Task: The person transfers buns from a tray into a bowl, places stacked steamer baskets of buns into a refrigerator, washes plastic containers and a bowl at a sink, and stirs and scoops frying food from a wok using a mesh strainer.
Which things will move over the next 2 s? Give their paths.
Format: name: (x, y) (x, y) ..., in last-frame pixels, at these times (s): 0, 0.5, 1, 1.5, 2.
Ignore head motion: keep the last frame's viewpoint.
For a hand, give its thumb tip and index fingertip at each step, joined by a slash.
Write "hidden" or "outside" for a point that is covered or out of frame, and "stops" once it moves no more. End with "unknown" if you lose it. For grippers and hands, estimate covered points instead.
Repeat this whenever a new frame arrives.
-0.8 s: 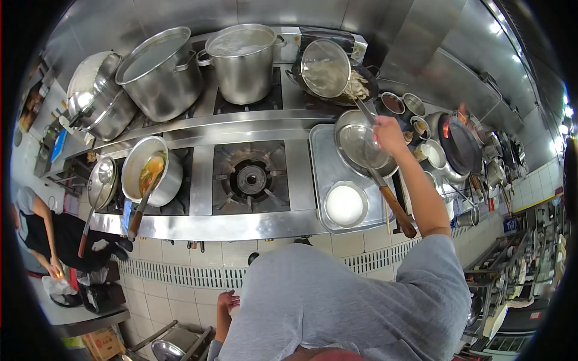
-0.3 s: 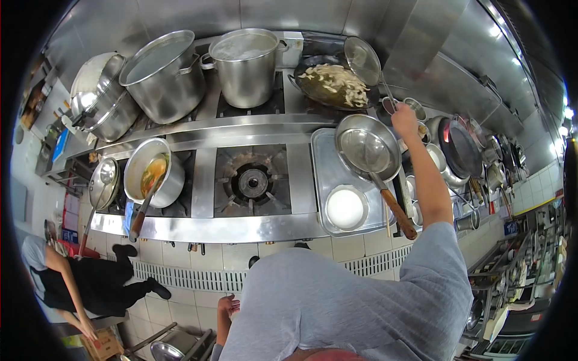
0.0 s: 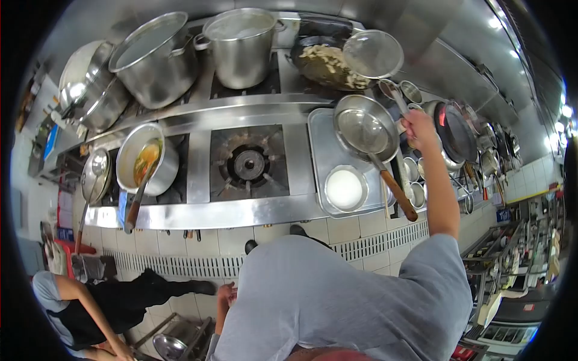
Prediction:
round mesh strainer with metal handle: (374, 56) (377, 134) (377, 134) (377, 134) hidden
left hand: (233, 282)/(236, 285) (214, 277)/(217, 279) (204, 294)/(207, 298) (167, 313)/(168, 314) (93, 294)/(96, 297)
right hand: (407, 115)/(408, 121) (422, 198)/(417, 196) (453, 203)/(449, 205) (60, 231)/(57, 221) (36, 230)/(33, 224)

